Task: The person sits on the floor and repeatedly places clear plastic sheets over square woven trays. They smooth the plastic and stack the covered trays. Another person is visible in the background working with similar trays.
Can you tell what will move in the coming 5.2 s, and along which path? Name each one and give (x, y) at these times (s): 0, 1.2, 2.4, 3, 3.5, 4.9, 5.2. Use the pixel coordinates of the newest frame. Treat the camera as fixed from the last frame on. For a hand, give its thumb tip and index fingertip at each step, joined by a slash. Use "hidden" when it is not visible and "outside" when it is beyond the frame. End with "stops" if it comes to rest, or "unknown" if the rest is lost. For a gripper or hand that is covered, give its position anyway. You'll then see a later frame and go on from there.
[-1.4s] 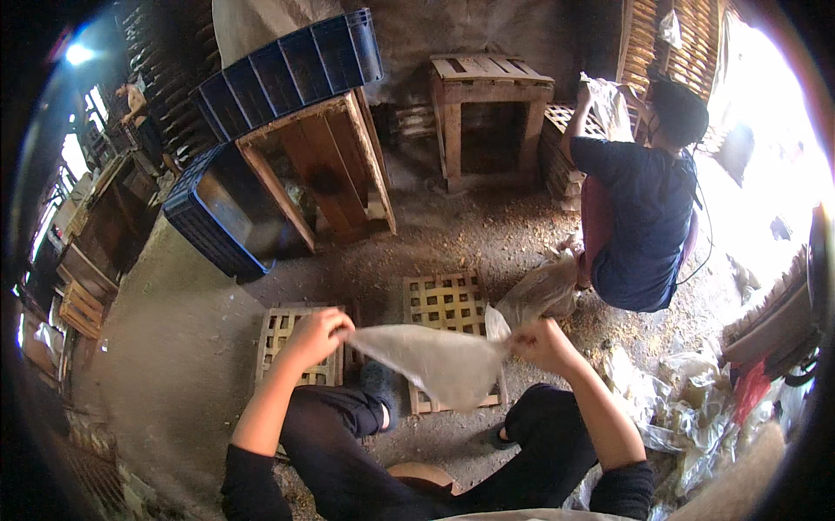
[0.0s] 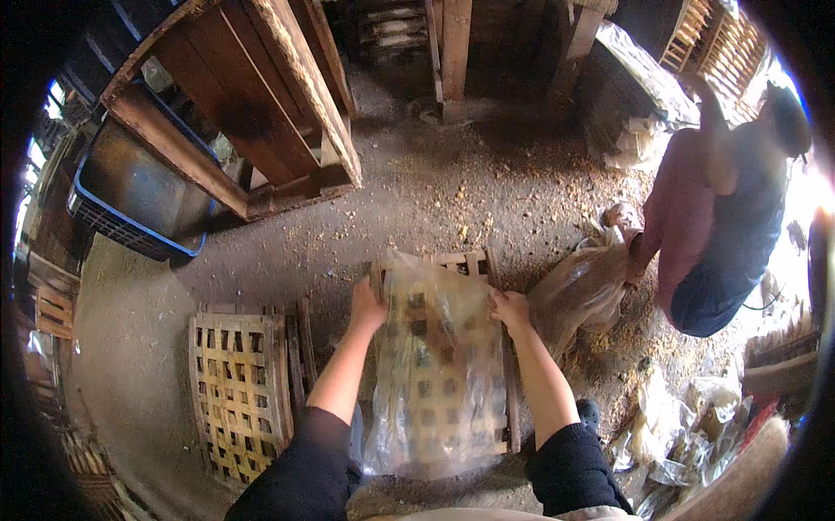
clear plastic sheet: (437, 365) (443, 352) (414, 392) (414, 392) (414, 392) hidden hidden
woven bamboo tray: (237, 395) (237, 395) (237, 395) (258, 398) (176, 367) (441, 371) (440, 370)
left hand: (381, 299)/(366, 281) (392, 428)/(376, 430) (198, 324)/(198, 317) (276, 476)/(278, 478) (180, 420)/(177, 412) unknown
right hand: (486, 293)/(489, 299) (520, 409)/(525, 403) (531, 425)/(536, 425) (543, 476)/(547, 479) (429, 448)/(426, 438) (521, 391)/(523, 389) (525, 383)/(531, 372)

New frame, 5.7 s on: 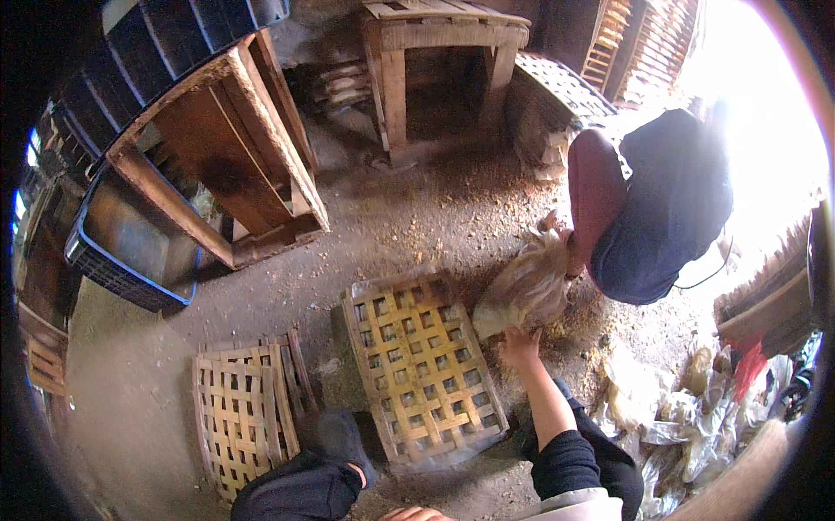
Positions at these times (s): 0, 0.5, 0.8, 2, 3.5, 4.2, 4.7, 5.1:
yellowish clear plastic sheet: (524, 292) (543, 300) (495, 339) (513, 482) (416, 363) (428, 364) stops
right hand: (503, 344)/(510, 326) (573, 284)/(569, 261) (568, 299)/(574, 281) (618, 441)/(611, 435) (446, 374)/(462, 349) (510, 383)/(521, 381) (471, 422)/(487, 404) (499, 427)/(508, 420)

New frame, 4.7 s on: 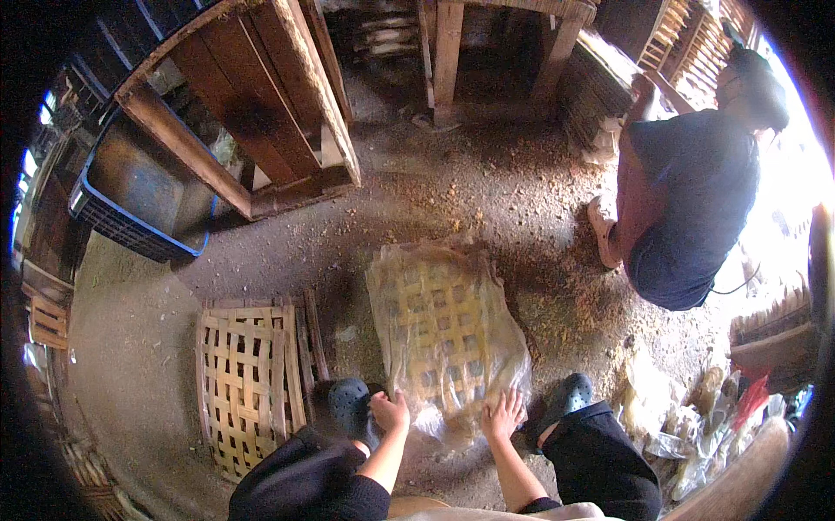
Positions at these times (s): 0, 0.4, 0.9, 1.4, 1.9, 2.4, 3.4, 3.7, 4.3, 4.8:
woven bamboo tray: (245, 387) (245, 387) (260, 392) (263, 388) (184, 386) (203, 365) (451, 360) (453, 349) (448, 348) (444, 340)
left hand: (395, 391)/(383, 393) (242, 296)/(246, 306) (270, 464)/(269, 475) (279, 481)/(286, 481) (198, 451)/(197, 443) outside/(270, 508) outside outside stops
right hand: (487, 408)/(505, 390) (512, 414)/(523, 408) (508, 445)/(515, 445) (524, 447)/(530, 445) (423, 439)/(423, 428) (387, 486)/(350, 457) (532, 406)/(531, 381) (529, 397)/(528, 376) (530, 394)/(528, 373) (524, 379)/(527, 367)

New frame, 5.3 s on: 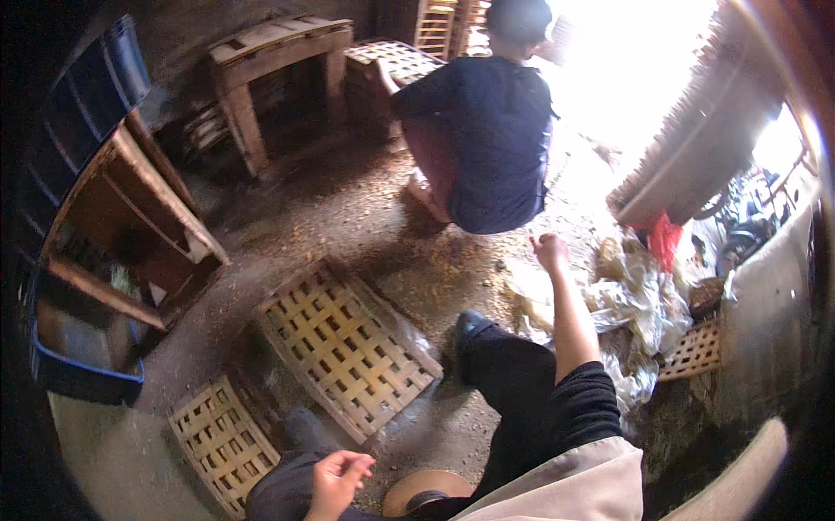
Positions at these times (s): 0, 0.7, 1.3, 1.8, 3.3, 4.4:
clear plastic sheet: (626, 384) (626, 384) (616, 377) (596, 267) (363, 341) (365, 331)
left hand: (362, 457)/(365, 460) (316, 427)/(312, 420) (315, 437)/(309, 427) (329, 425)/(324, 422) (342, 372)/(336, 372) (341, 352)/(335, 356)
right hand: (527, 243)/(534, 250) (559, 414)/(568, 406) (595, 390)/(603, 381) (600, 265)/(604, 240) (423, 357)/(426, 355) (403, 323)/(402, 327)

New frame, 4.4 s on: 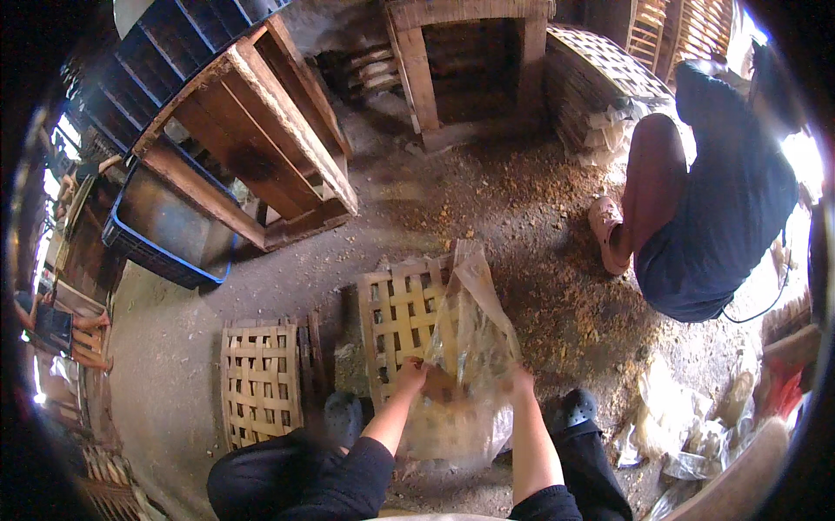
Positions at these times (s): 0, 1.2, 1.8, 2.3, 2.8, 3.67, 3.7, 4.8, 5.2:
clear plastic sheet: (467, 358) (436, 363) (434, 360) (440, 355) (435, 356) (423, 366) stops
woven bamboo tray: (261, 384) (261, 384) (261, 384) (261, 384) (261, 384) (261, 384) (261, 384) (281, 408) (210, 403)
left hand: (432, 361)/(424, 360) (387, 378)/(379, 368) (374, 349)/(371, 351) (373, 381)/(360, 373) (382, 422)/(379, 408) (183, 390)/(190, 400) (187, 409)/(195, 417) (289, 471)/(294, 472) (203, 442)/(200, 436)
right hand: (514, 362)/(512, 364) (489, 358)/(502, 345) (488, 353)/(503, 337) (479, 358)/(493, 337) (498, 378)/(499, 365) (460, 358)/(466, 359) (457, 369)/(462, 368) (467, 466)/(481, 465) (426, 446)/(435, 440)

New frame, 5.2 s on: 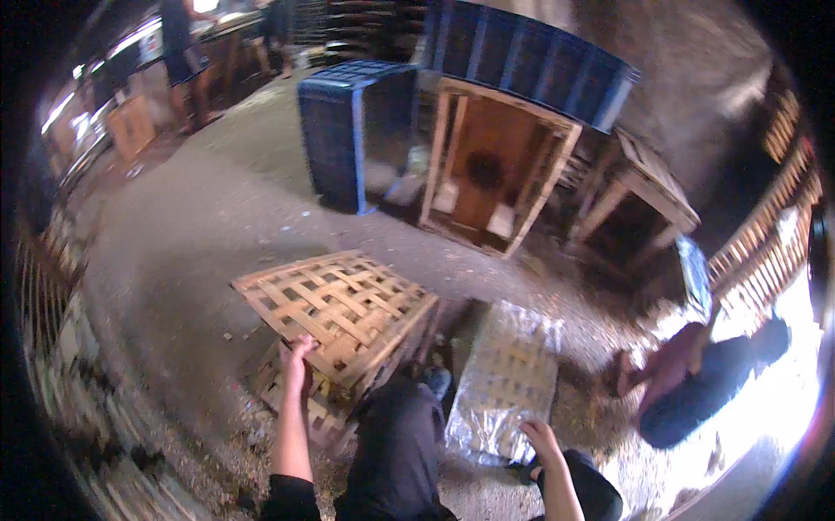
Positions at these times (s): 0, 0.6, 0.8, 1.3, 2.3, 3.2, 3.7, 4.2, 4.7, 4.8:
woven bamboo tray: (339, 310) (495, 285) (535, 328) (528, 383) (514, 385) stops
whitish translucent plastic sheet: (615, 485) (615, 485) (615, 485) (615, 485) (615, 485) (615, 485) (626, 499) (657, 506) (672, 489) (674, 457)
left hand: (323, 341)/(317, 333) (520, 394)/(506, 370) (523, 437)/(512, 415) (470, 457)/(469, 454) (480, 462)/(476, 455) (505, 461)/(500, 456) (499, 454)/(494, 449) (502, 454)/(502, 439) (541, 440)/(540, 422) (552, 432)/(549, 412)
right hand: (533, 428)/(531, 428) (553, 371)/(540, 373) (578, 397)/(563, 403) (576, 422)/(565, 429) (585, 442)/(589, 441) outside (574, 519)/(584, 519) outside (667, 496)/(676, 486) (666, 465)/(675, 451)

